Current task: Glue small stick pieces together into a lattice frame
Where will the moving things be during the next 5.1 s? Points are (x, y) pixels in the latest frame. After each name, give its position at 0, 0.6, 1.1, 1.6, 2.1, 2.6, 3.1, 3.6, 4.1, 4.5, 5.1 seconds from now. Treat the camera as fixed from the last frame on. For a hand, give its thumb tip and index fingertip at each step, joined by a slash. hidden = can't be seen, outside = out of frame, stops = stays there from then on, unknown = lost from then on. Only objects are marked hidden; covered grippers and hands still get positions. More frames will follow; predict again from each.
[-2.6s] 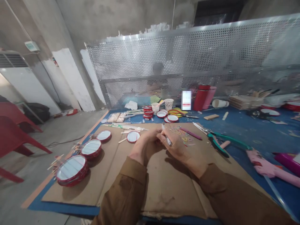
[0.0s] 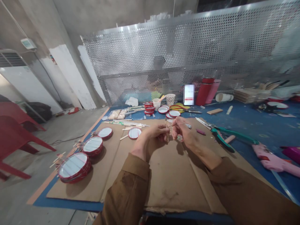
silver pen-style craft knife: (187, 126) (188, 126) (184, 124) stops
right hand: (177, 117)/(173, 125) (176, 117)/(173, 124) (170, 119)/(177, 121) stops

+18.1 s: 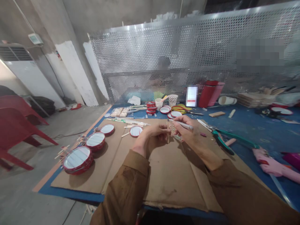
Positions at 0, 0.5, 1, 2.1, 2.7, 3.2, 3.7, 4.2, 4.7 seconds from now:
silver pen-style craft knife: (184, 125) (183, 126) (183, 125) (184, 125) (185, 125) (186, 123) (190, 122) (189, 123) (187, 124)
right hand: (172, 121)/(174, 122) (172, 122)/(174, 123) (172, 121)/(174, 123) (173, 120)/(175, 122) (173, 120)/(175, 122) (174, 119)/(178, 120) (177, 118)/(180, 117) unknown

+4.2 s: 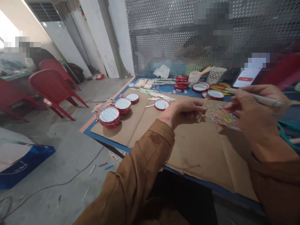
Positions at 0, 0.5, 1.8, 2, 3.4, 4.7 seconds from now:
silver pen-style craft knife: (243, 102) (241, 103) (233, 103) (233, 103) stops

